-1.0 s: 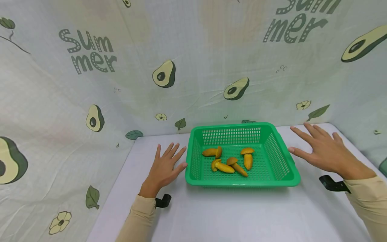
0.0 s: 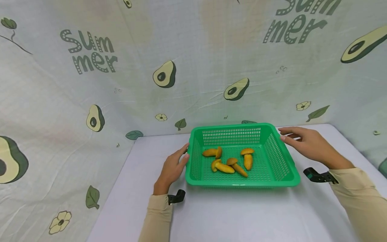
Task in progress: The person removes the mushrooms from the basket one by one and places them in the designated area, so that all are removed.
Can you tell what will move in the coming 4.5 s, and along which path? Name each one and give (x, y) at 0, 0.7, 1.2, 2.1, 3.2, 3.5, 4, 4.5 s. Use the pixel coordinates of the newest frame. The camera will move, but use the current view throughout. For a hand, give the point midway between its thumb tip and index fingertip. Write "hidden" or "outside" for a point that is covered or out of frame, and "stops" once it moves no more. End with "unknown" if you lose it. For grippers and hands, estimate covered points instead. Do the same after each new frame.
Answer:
right hand: (284, 135) (273, 135) (268, 135) (251, 142) (250, 151) stops

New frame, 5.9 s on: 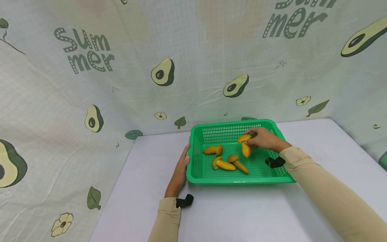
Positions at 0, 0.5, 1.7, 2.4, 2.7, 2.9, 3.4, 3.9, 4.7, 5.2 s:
yellow mushroom: (246, 145) (246, 144) (250, 137) (258, 133) (260, 133) (261, 133) (264, 132) (267, 132) (283, 132) (296, 132)
right hand: (247, 140) (247, 139) (251, 130) (260, 126) (261, 125) (263, 125) (265, 123) (269, 123) (287, 123) (299, 123)

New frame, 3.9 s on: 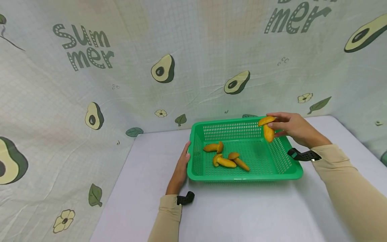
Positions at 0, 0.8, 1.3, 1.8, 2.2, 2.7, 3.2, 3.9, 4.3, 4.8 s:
yellow mushroom: (268, 129) (285, 129) (298, 130) (302, 134) (302, 139) (303, 145) (304, 148) stops
right hand: (271, 120) (289, 120) (301, 121) (304, 125) (306, 131) (306, 137) (308, 140) stops

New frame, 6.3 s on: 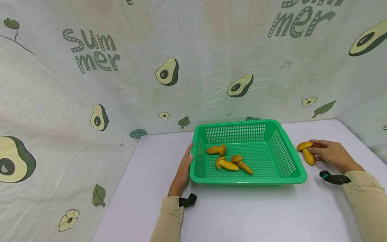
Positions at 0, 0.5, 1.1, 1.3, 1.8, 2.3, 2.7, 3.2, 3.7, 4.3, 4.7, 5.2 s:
right hand: (314, 145) (315, 145) (320, 143) (324, 140) (318, 133) (308, 128) (300, 123) (286, 123) (274, 124) (258, 134) (249, 138) (242, 146)

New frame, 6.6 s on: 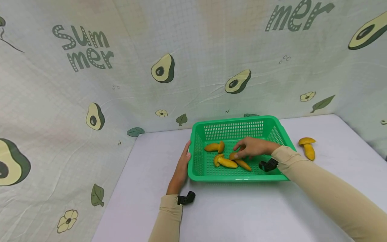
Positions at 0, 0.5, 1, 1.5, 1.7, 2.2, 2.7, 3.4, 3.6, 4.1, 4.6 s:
brownish yellow mushroom: (240, 162) (239, 159) (239, 153) (240, 150) (240, 149) (241, 146) (246, 140) (256, 136) (258, 136) (264, 133) (270, 132)
right hand: (237, 155) (236, 151) (237, 146) (238, 143) (238, 142) (238, 139) (244, 132) (254, 128) (256, 127) (264, 123) (269, 120)

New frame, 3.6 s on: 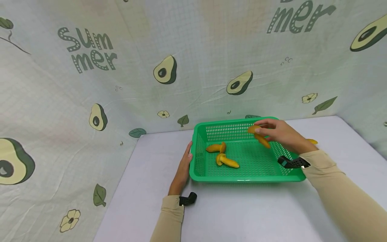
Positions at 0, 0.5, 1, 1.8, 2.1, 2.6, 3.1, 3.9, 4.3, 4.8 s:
brownish yellow mushroom: (259, 137) (266, 134) (272, 133) (281, 133) (286, 133) (295, 133) (303, 135) (322, 139) (330, 143) (334, 148)
right hand: (258, 128) (266, 124) (271, 121) (283, 120) (288, 121) (299, 122) (306, 124) (323, 127) (332, 134) (338, 139)

